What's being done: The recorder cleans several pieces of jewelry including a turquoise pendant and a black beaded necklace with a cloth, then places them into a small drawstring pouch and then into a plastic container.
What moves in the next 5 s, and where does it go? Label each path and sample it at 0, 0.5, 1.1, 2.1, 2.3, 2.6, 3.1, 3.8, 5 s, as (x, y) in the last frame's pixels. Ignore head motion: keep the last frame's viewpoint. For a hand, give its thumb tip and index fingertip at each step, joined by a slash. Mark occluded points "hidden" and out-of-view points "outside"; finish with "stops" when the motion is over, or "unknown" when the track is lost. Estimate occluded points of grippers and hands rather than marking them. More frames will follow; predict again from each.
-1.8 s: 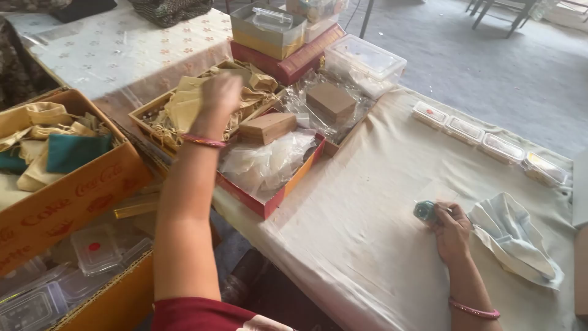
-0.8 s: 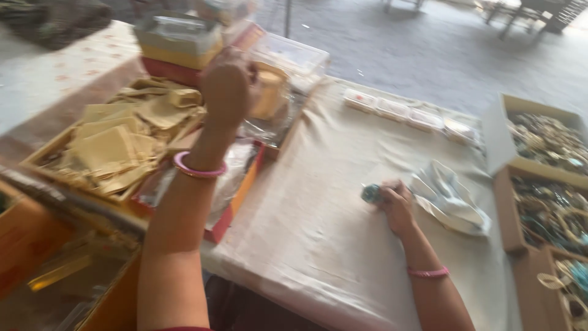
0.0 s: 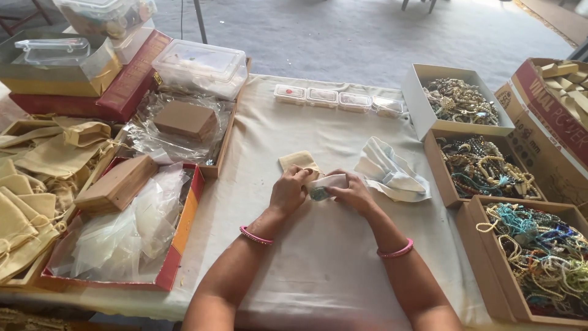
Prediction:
turquoise pendant in small clear bag: (323, 188) (321, 187) (321, 189) (305, 180) (316, 182) (317, 187) (316, 187) hidden hidden
small beige drawstring pouch: (299, 165) (296, 162) (301, 164) (305, 163) (309, 166) (313, 169) (316, 171) (317, 171) (314, 175)
left hand: (306, 185)/(310, 171) (305, 187)/(314, 172) (312, 189)/(320, 176) (298, 176)/(297, 170) (307, 182)/(306, 170) (307, 186)/(308, 170) (308, 185)/(307, 167) (310, 193)/(310, 171) (301, 181)/(301, 176)
right hand: (327, 186)/(325, 175) (326, 185)/(326, 177) (324, 187)/(328, 183) (312, 203)/(313, 172) (324, 183)/(327, 179) (321, 187)/(324, 180) (319, 186)/(322, 176) (316, 194)/(318, 183) (320, 195)/(318, 185)

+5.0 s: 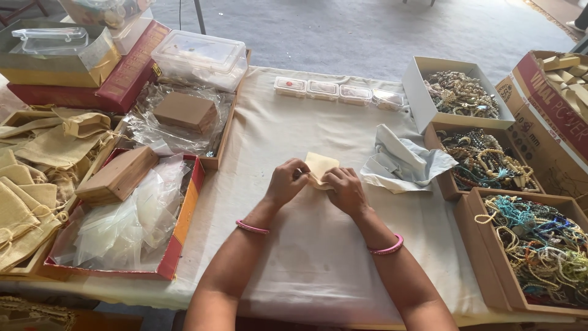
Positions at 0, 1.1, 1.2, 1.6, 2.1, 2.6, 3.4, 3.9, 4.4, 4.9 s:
small beige drawstring pouch: (320, 169) (318, 181) (318, 185) (319, 173) (316, 177) (320, 180) (319, 181) (323, 182) (318, 176) (321, 174)
left hand: (307, 175)/(307, 170) (311, 178)/(313, 170) (308, 183)/(311, 176) (307, 168)/(308, 161) (306, 172)/(307, 161) (315, 182)/(311, 177) (313, 174)/(308, 165) (319, 174)/(319, 170) (288, 178)/(287, 171) outside
right hand: (326, 189)/(324, 179) (334, 179)/(332, 171) (334, 183)/(330, 176) (336, 175)/(333, 165) (333, 176)/(332, 167) (331, 181)/(329, 175) (333, 182)/(333, 171) (326, 179)/(325, 172) (326, 170)/(324, 167) (325, 165)/(325, 163)

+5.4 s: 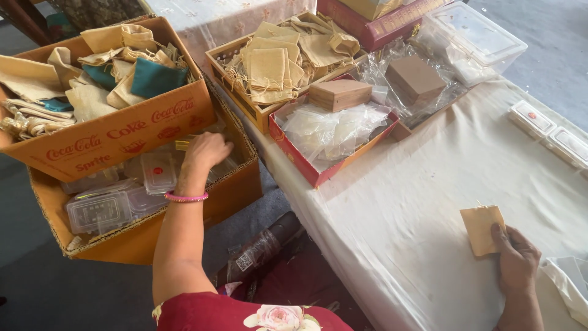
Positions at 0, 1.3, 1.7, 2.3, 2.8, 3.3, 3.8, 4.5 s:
small beige drawstring pouch: (483, 230) (542, 242) (469, 225) (473, 224) (476, 227) (473, 232) hidden hidden
small clear plastic container with red sticker: (221, 167) (470, 229) (470, 223) (493, 219) (493, 219) (493, 219) (475, 228) (469, 233)
left hand: (230, 145)/(220, 155) (481, 201)/(496, 196) (464, 201)/(482, 172) (452, 229)/(458, 226) (450, 238)/(454, 230) (464, 237)/(485, 183) (447, 254)/(463, 234) (442, 259)/(477, 217)
right hand: (498, 226)/(497, 223) (551, 250)/(554, 248) (480, 237)/(486, 227) (458, 236)/(466, 234) (451, 244)/(460, 244) (531, 244)/(554, 238) (477, 239)/(478, 241) (449, 243)/(485, 220)

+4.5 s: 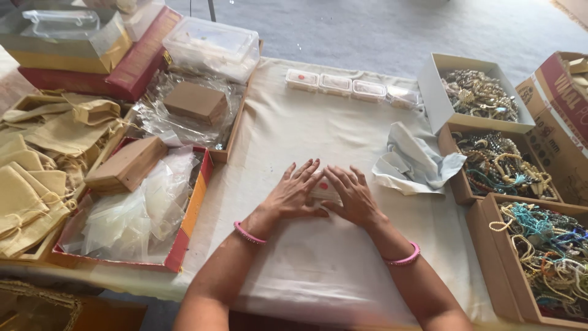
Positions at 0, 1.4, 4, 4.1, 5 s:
small clear plastic container with red sticker: (323, 188) (270, 80) (269, 70) stops
right hand: (321, 201)/(327, 167) (269, 86)/(268, 79) (262, 87)/(276, 67) (268, 82)/(286, 65) (267, 109)/(267, 97)

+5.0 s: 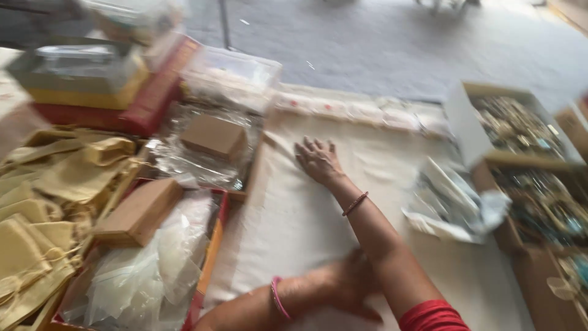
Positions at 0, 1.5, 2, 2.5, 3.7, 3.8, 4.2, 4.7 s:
black beaded necklace with orange tassel: hidden hidden hidden hidden (577, 235) (493, 226) (347, 250) (352, 243)
cream beaded necklace: hidden hidden hidden hidden (572, 283) (482, 276) (332, 273) (346, 255)
right hand: (296, 156)/(296, 142) outside outside outside outside (514, 201)/(507, 201) (382, 252)/(386, 236) (363, 236)/(361, 230)

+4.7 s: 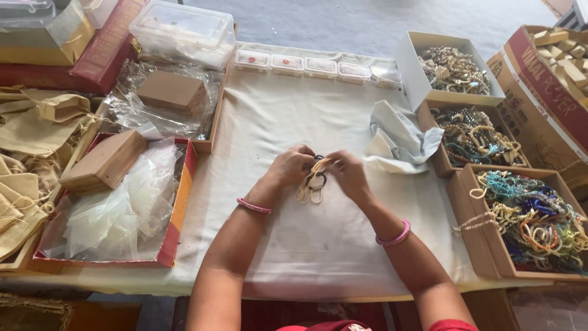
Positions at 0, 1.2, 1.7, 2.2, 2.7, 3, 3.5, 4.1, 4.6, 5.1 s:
black beaded necklace with orange tassel: (316, 174) (307, 159) (313, 171) (316, 170) (314, 179) (315, 180) (317, 180) (331, 152) (324, 169) (317, 165)
cream beaded necklace: (311, 187) (394, 177) (383, 178) (374, 185) (551, 195) (488, 186) (515, 193) hidden hidden hidden
turquoise beaded necklace: (499, 185) (499, 185) (499, 185) (499, 185) (499, 185) (508, 184) (558, 186) (371, 180) (398, 179) (423, 179)
left hand: (313, 169)/(315, 164) (295, 143)/(296, 137) (314, 158)/(325, 146) (314, 164)/(316, 159) (313, 167)/(316, 165) (314, 168)/(316, 164) (316, 169)/(317, 164) (326, 150)/(335, 139) (321, 163)/(335, 151) (284, 119)/(290, 117)
right hand: (326, 167)/(324, 162) (425, 142)/(424, 135) (323, 179)/(320, 162) (385, 196)/(378, 191) (559, 175)/(551, 169) (488, 177)/(480, 169) (568, 180)/(564, 171) (365, 167)/(362, 157) (384, 187)/(392, 169) (368, 179)/(366, 170)

